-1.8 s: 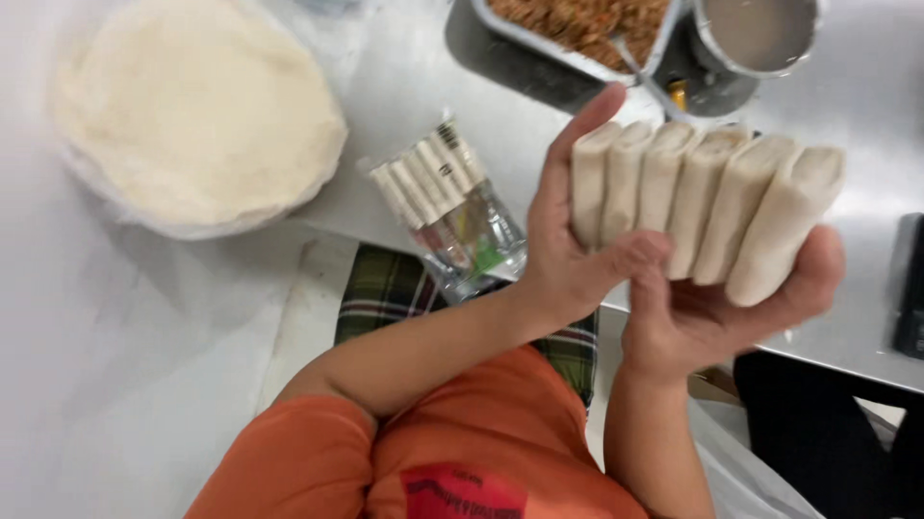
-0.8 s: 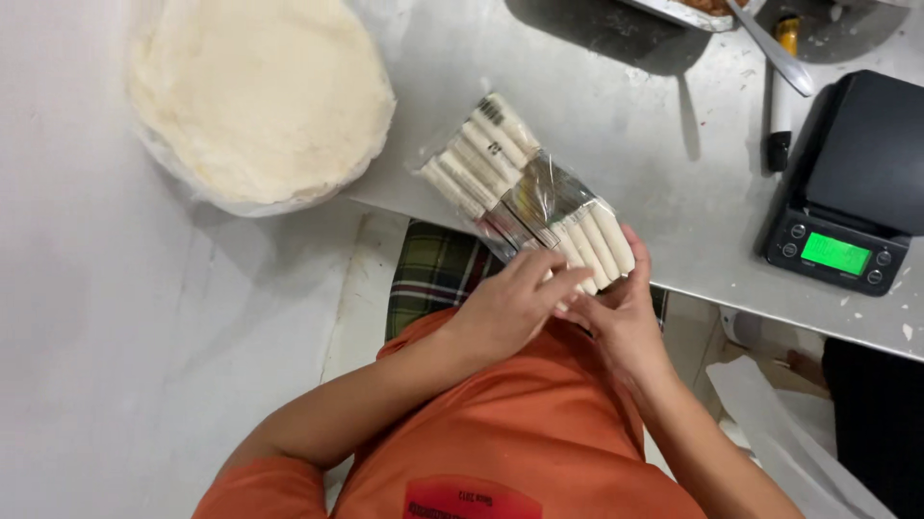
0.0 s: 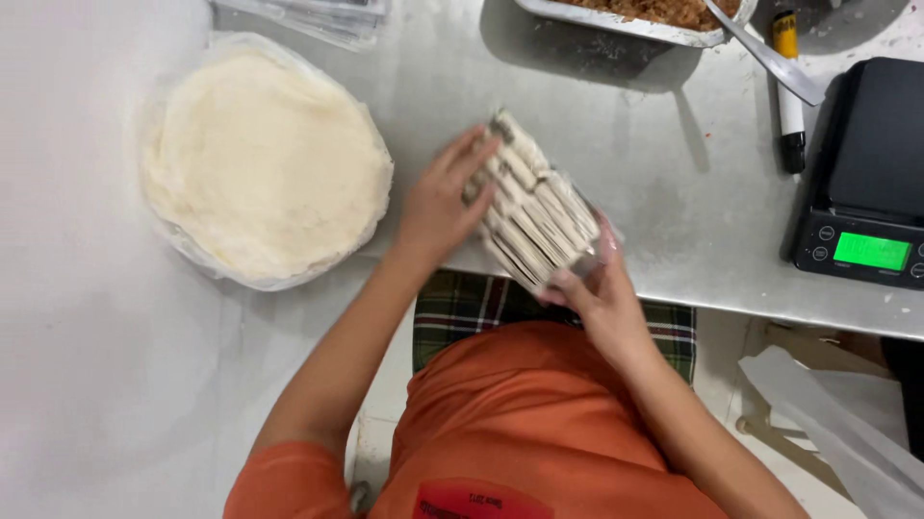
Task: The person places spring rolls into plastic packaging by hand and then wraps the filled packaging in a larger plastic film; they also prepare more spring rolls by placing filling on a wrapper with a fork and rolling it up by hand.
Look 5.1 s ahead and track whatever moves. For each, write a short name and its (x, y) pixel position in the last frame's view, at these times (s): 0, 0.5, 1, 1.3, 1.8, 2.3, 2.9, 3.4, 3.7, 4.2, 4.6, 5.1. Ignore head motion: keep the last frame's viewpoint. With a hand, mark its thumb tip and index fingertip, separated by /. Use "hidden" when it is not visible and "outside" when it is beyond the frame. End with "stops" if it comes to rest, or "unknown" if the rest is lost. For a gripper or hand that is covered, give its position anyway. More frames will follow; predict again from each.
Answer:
bunch of six spring rolls: (544, 235) (511, 215) (500, 214) (511, 219) (458, 230) (433, 200) outside hidden hidden hidden hidden hidden
clear printed plastic pack of spring rolls: (530, 205) (502, 179) (492, 170) (503, 177) (468, 194) (451, 156) outside hidden hidden hidden hidden hidden
left hand: (494, 185)/(499, 137) (509, 136)/(519, 100) (516, 291)/(477, 227) (485, 271)/(487, 230) (430, 294)/(426, 286) (406, 222)/(422, 240) outside outside (310, 152)/(310, 118) (359, 196)/(316, 162) (374, 177)/(349, 175) (354, 154)/(350, 159)
right hand: (567, 276)/(601, 211) (551, 251)/(554, 195) (528, 257)/(507, 207) (509, 267)/(501, 201) (545, 289)/(560, 239) (605, 268)/(595, 257) (624, 247)/(613, 238) (677, 275)/(662, 262) outside (894, 237)/(896, 270) (624, 268)/(603, 250) (651, 238)/(629, 231)

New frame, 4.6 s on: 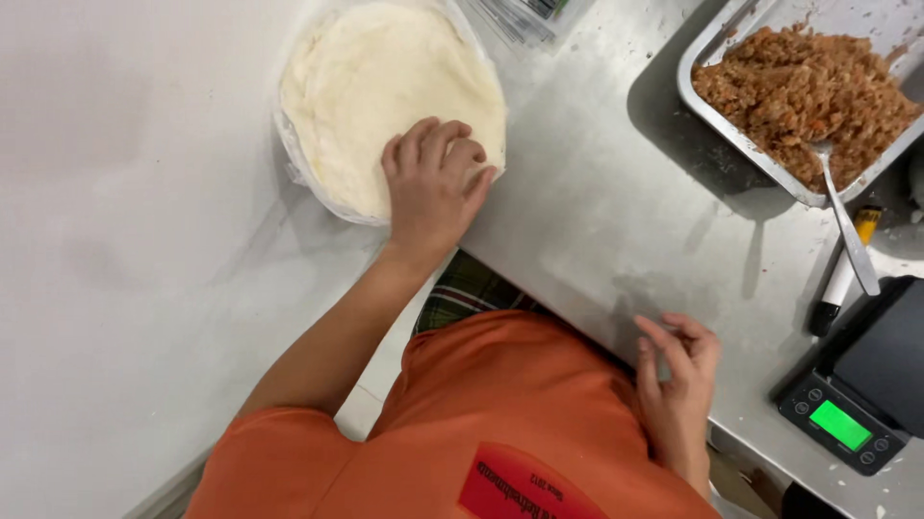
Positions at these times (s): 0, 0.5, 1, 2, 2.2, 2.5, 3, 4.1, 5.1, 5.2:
metal fork: (843, 219) (843, 219) (843, 219) (815, 142) (827, 173) (798, 192) (665, 302) (853, 236) stops
thin wrapper made into a spring roll: (393, 101) (414, 100) (637, 125) (651, 201) (651, 201) (651, 201) (626, 206) (634, 189) (612, 197) (626, 194)
left hand: (493, 165)/(478, 155) (496, 140)/(491, 143) (631, 186)/(631, 187) (595, 272)/(590, 264) (579, 283)/(567, 275) (581, 273)/(567, 271) (587, 279)/(578, 280) (625, 225)/(631, 207) (537, 231)/(555, 217) (561, 222)/(581, 213)
right hand: (654, 342)/(645, 319) (688, 328)/(673, 314) (712, 335)/(698, 323) (862, 202)/(850, 168) (870, 211)/(846, 181) (831, 248)/(808, 215) (705, 341)/(689, 318) (628, 240)/(636, 206) (581, 234)/(573, 227) (584, 234)/(583, 211)

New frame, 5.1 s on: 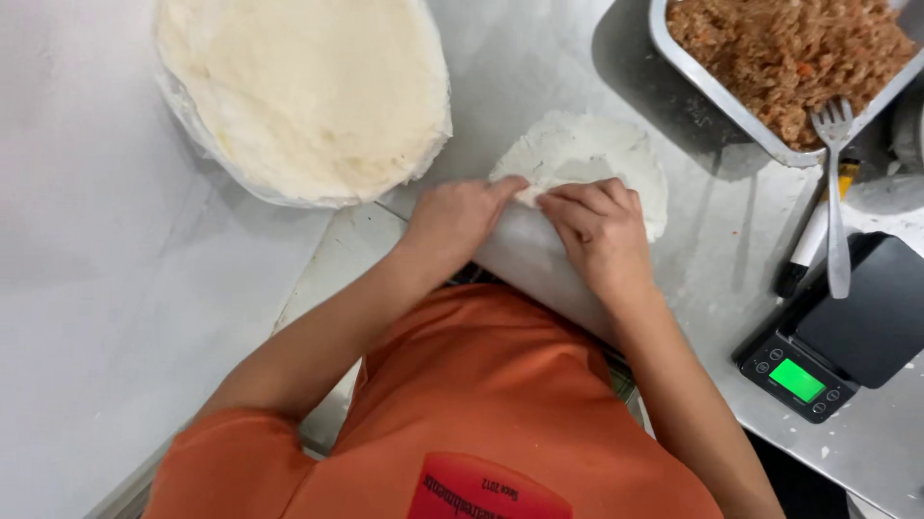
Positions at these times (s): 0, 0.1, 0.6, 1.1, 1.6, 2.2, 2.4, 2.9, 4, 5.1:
thin wrapper made into a spring roll: (577, 173) (592, 171) (613, 173) (608, 166) (593, 251) (589, 237) (595, 235) (596, 233) (680, 334) (886, 294)
thin bunch of round wrappers: hidden hidden hidden hidden hidden hidden hidden hidden (319, 39) (571, 210)
left hand: (498, 206)/(518, 187) (523, 197)/(545, 186) (597, 208)/(614, 200) (585, 211)/(604, 205) (564, 293)/(575, 288) (560, 282)/(568, 262) (572, 264)/(572, 246) (580, 241)/(588, 227) (437, 187)/(435, 120) (584, 264)/(591, 255)
right hand: (546, 209)/(536, 201) (550, 207)/(547, 183) (614, 225)/(617, 216) (883, 195)/(917, 136) (583, 309)/(595, 215) (570, 288)/(577, 272) (576, 279)/(583, 253) (602, 259)/(610, 228) (676, 365)/(694, 348) (620, 311)/(625, 284)

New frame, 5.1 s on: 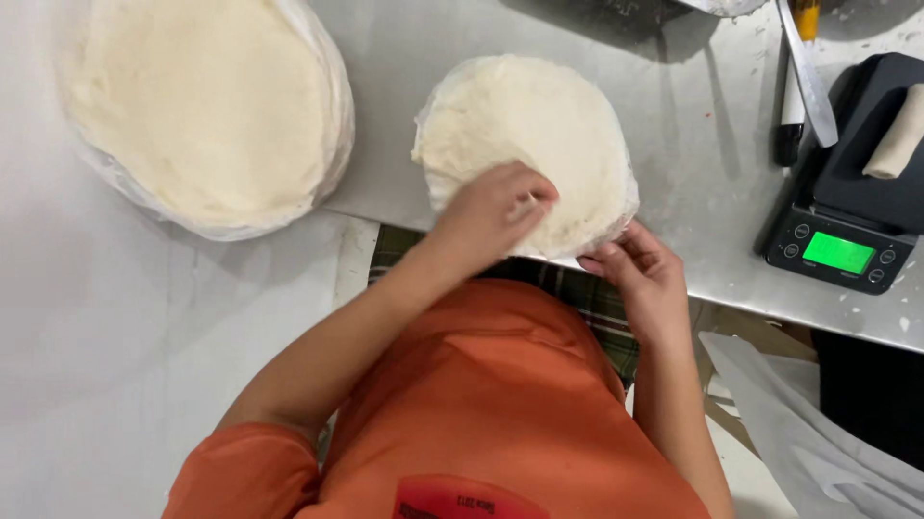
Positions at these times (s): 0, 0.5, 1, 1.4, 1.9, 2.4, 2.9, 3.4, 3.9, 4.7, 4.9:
metal fork: (801, 61) (801, 61) (801, 61) (801, 61) (801, 61) (801, 61) (801, 61) outside (747, 57) (608, 152) outside
thin bunch of round wrappers: (524, 153) (519, 150) (518, 140) (500, 161) (498, 165) (376, 225) (188, 79) stops
thin wrapper made into a spring roll: hidden (602, 226) (580, 221) (560, 243) (561, 233) (587, 241) (575, 96) (589, 132) (573, 130) stops
left hand: (546, 201)/(551, 190) (566, 199)/(553, 198) (533, 168)/(519, 159) (536, 177)/(535, 176) (555, 184)/(560, 153) (249, 137)/(274, 144) (339, 103)/(325, 67) (518, 125)/(526, 98) (520, 213)/(521, 182) (538, 217)/(533, 208) (544, 202)/(548, 188)
right hand: (610, 241)/(609, 212) (597, 243)/(608, 209) (617, 198)/(611, 179) (594, 203)/(584, 181) (572, 174)/(580, 147) (708, 174)/(695, 175) (798, 67)/(835, 10) outside (807, 123)/(750, 74) (665, 206)/(637, 161) (814, 85)/(784, 56)

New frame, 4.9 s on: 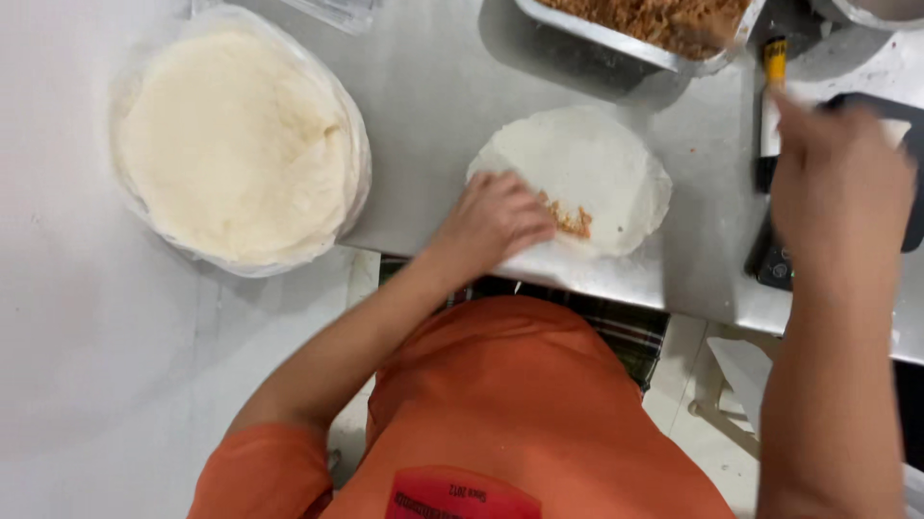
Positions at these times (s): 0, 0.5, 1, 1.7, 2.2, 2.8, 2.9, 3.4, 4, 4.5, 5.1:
metal fork: (751, 65) (759, 92) stops
thin wrapper made into a spring roll: (573, 180) (570, 174) (570, 172) (599, 174) (576, 167) (554, 220) (556, 223) (560, 212) (562, 204) (571, 177) (913, 222)
left hand: (549, 242)/(552, 229) (565, 219)/(564, 202) (509, 196)/(509, 192) (579, 215)/(595, 214) (563, 217)/(576, 201) (545, 275)/(547, 259) (549, 276)/(549, 254) (547, 258)/(537, 242) (559, 219)/(552, 203) (561, 180)/(565, 166) (346, 164)/(288, 127)
right hand: (783, 134)/(755, 109) (575, 222)/(566, 202) (527, 212)/(514, 201) (628, 228)/(631, 222) (742, 113)/(772, 82) (556, 256)/(544, 184) (552, 248)/(544, 167) (557, 257)/(562, 244) (571, 215)/(570, 199) (586, 199)/(578, 166) (873, 243)/(916, 222)

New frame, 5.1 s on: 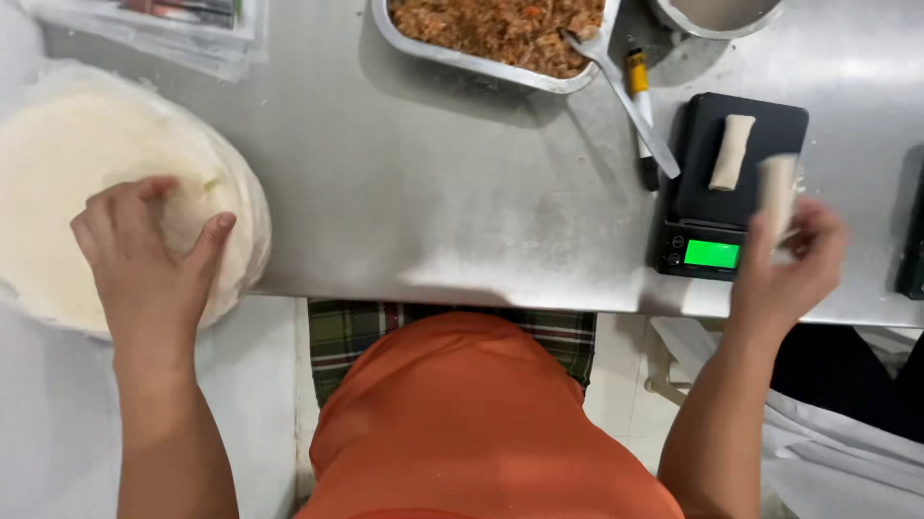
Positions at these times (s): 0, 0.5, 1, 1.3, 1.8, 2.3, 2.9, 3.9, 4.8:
thin bunch of round wrappers: (123, 202) (269, 168) (448, 168) (450, 165) (451, 176) (449, 176) (447, 183) (461, 207) (470, 249)
thin wrapper made into a spring roll: (775, 199) (758, 146) stops
thin translucent round wrapper: hidden hidden hidden hidden hidden (525, 227) (527, 246) (518, 275) (540, 249)
left hand: (229, 214)/(157, 182) (11, 160)/(94, 115) (462, 274)/(448, 260) (486, 244)/(481, 237) (501, 231)/(499, 218) (490, 224)/(506, 201) (498, 208)/(511, 196) (495, 234)/(516, 208) (456, 195)/(454, 192)
right hand: (750, 221)/(778, 198) (652, 215)/(625, 199) (540, 243)/(524, 221) (523, 250)/(533, 214) (524, 248)/(536, 199) (522, 235)/(528, 199) (540, 222)/(550, 201) (530, 238)/(536, 213) (557, 202)/(558, 202)

